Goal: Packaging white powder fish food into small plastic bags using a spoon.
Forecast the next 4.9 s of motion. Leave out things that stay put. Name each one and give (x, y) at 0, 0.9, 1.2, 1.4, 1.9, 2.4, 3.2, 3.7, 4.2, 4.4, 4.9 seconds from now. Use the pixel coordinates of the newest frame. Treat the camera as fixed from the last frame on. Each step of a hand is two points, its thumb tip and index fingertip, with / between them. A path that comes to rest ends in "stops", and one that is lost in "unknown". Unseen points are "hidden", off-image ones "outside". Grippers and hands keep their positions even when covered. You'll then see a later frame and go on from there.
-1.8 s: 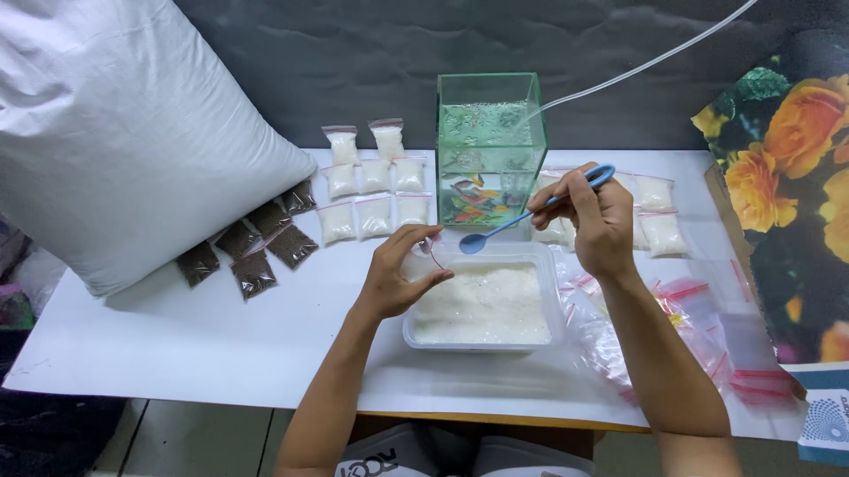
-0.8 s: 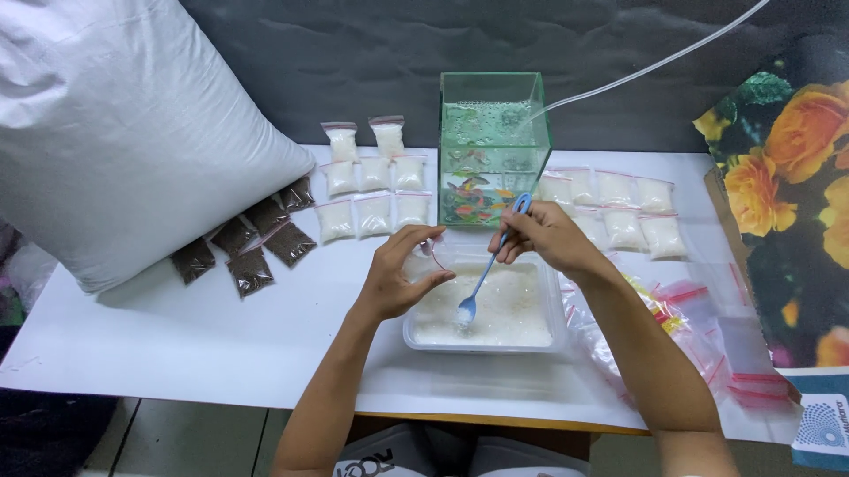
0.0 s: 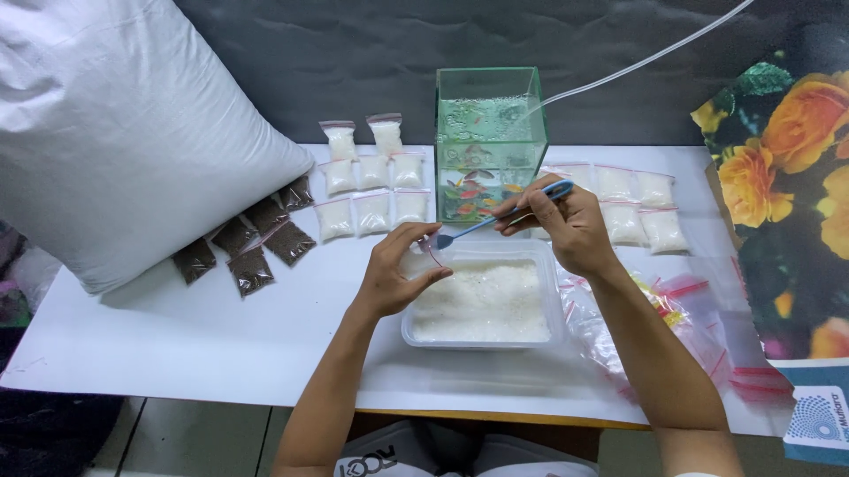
long blue plastic spoon: (501, 216) (478, 266) (484, 273) (488, 270) (521, 217) (533, 208) (486, 263) (517, 227) (499, 221) (531, 211) (516, 266)
right hand: (531, 190)/(518, 207) (481, 236)/(474, 255) (484, 235)/(480, 257) (490, 226)/(488, 246) (554, 171)/(546, 187) (579, 171)/(558, 194) (485, 220)/(482, 248) (542, 177)/(533, 196) (532, 190)/(518, 212) (582, 181)/(556, 204) (502, 226)/(505, 260)

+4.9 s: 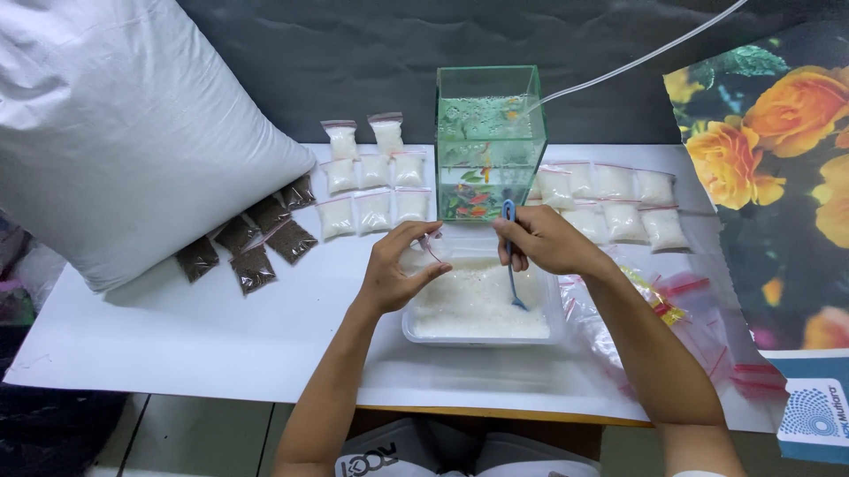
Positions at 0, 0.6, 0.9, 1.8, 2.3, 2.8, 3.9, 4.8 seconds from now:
long blue plastic spoon: (511, 260) (502, 243) (520, 220) (515, 237) (501, 261) (519, 217) (479, 275) (506, 208)
right hand: (497, 220)/(500, 254) (512, 193)/(507, 214) (548, 168)/(538, 188) (512, 199)/(513, 231) (497, 209)/(497, 241) (551, 167)/(544, 188) (481, 241)/(479, 264) (549, 171)/(535, 191)

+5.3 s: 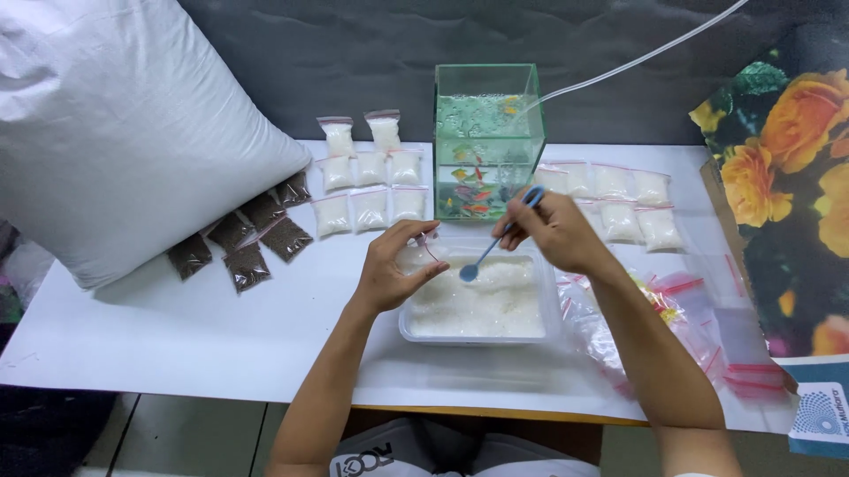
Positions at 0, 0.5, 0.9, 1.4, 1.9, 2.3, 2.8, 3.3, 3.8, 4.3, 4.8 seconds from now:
long blue plastic spoon: (501, 236) (495, 259) (513, 232) (496, 216) (529, 219) (494, 249) (488, 238) (485, 269) (487, 246) (490, 267) (469, 272)
small clear zip bag with red seal: (417, 253) (417, 253) (417, 252) (418, 255) (407, 251) (386, 234) (377, 223) (391, 238) (401, 240) (394, 233) (406, 245)
left hand: (449, 264)/(439, 223) (448, 265)/(439, 224) (447, 261)/(438, 221) (450, 266)/(440, 223) (439, 255)/(429, 221) (372, 225)/(388, 202) (371, 227)/(381, 199) (415, 235)/(400, 194) (420, 240)/(402, 193) (416, 236)/(388, 192) (431, 250)/(425, 209)
right hand: (510, 202)/(505, 225) (492, 215)/(490, 245) (532, 178)/(527, 199) (534, 183)/(518, 206) (558, 171)/(545, 198) (501, 208)/(495, 233) (500, 206)/(489, 223) (482, 234)/(481, 252) (504, 205)/(490, 233) (495, 217)/(488, 251) (482, 229)/(472, 256)

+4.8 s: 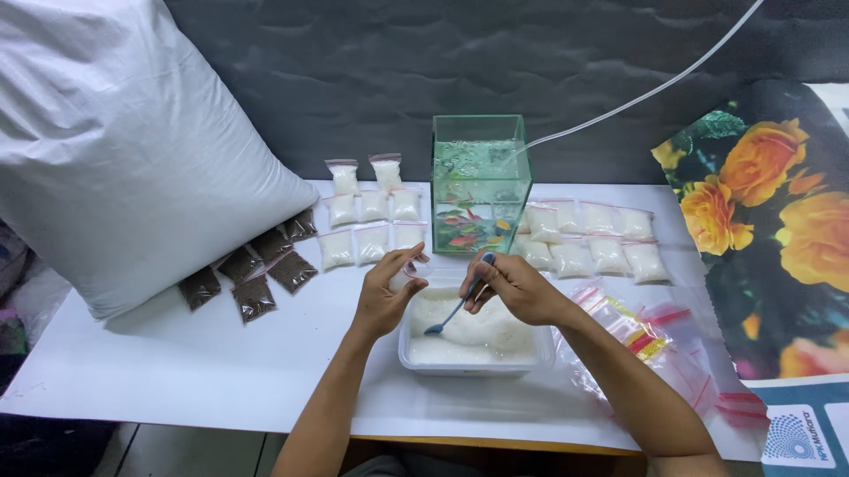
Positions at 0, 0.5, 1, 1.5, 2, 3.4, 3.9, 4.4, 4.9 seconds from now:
long blue plastic spoon: (463, 299) (475, 295) (500, 257) (488, 247) (473, 293) (481, 251) (494, 256) (472, 294) (499, 254)
left hand: (428, 281)/(422, 242) (409, 276)/(402, 234) (434, 292)/(425, 248) (432, 292)/(423, 246) (435, 291)/(427, 247) stops
right hand: (474, 260)/(466, 285) (485, 245)/(478, 268) (530, 211)/(520, 226) (538, 227)/(517, 240) (476, 258)/(470, 279) (526, 224)/(510, 240) (517, 223)/(506, 240) (478, 256)/(475, 274) (531, 214)/(524, 226)

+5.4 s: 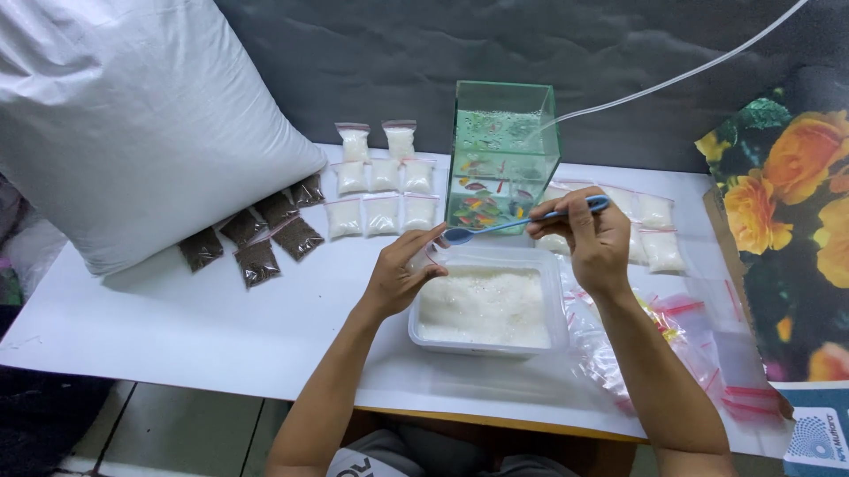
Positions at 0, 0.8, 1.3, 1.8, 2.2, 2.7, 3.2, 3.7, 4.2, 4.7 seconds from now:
long blue plastic spoon: (523, 221) (487, 275) (522, 240) (521, 233) (530, 241) (520, 253) (501, 280) (510, 258) (517, 233) (523, 242)
left hand: (451, 270)/(447, 225) (453, 267)/(447, 225) (453, 267)/(448, 225) (453, 269)/(448, 222) (455, 270)/(449, 224) (460, 275)/(456, 228) (460, 275)/(456, 228) (458, 273)/(455, 231) (459, 276)/(454, 229) (460, 285)/(450, 230)
right hand: (581, 195)/(559, 211) (500, 236)/(491, 249) (554, 199)/(545, 207) (571, 211)/(552, 226) (569, 199)/(551, 220) (542, 216)/(531, 235) (511, 238)/(503, 260) (537, 212)/(528, 228) (566, 206)/(549, 223) (549, 211)/(538, 227)

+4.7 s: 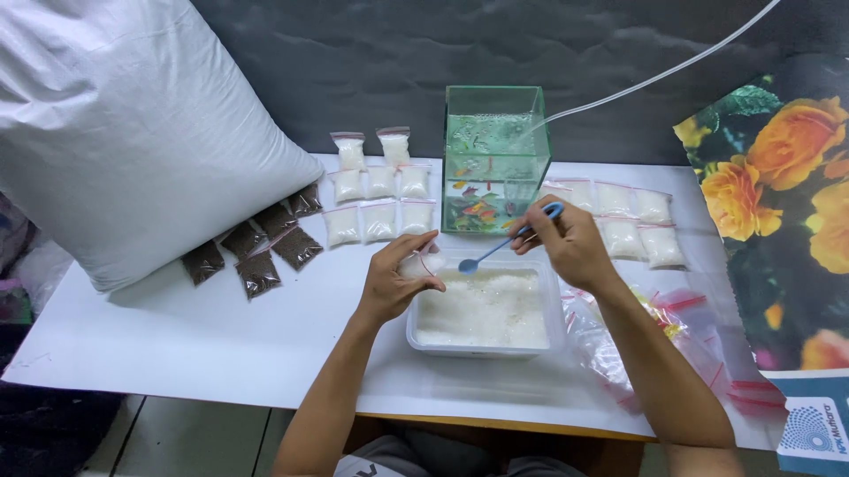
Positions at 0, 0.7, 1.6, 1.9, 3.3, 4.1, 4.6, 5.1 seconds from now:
long blue plastic spoon: (509, 240) (493, 266) (499, 238) (533, 237) (475, 285) (472, 272) (474, 258) (480, 271)
small clear zip bag with red seal: (419, 262) (412, 253) (420, 262) (420, 261) (383, 242) (383, 244) (394, 258) (408, 271)
left hand: (449, 286)/(437, 231) (432, 267)/(416, 238) (447, 287)/(426, 234) (446, 289)/(425, 235) (409, 242)/(401, 221) (396, 258)/(375, 230) (411, 270)/(398, 236) (429, 301)/(411, 239)
right hand: (533, 208)/(523, 224) (507, 223)/(503, 242) (556, 213)/(535, 230) (570, 193)/(554, 215) (475, 259)/(476, 276) (474, 252)/(472, 261) (491, 231)/(478, 243) (491, 234)/(483, 255)

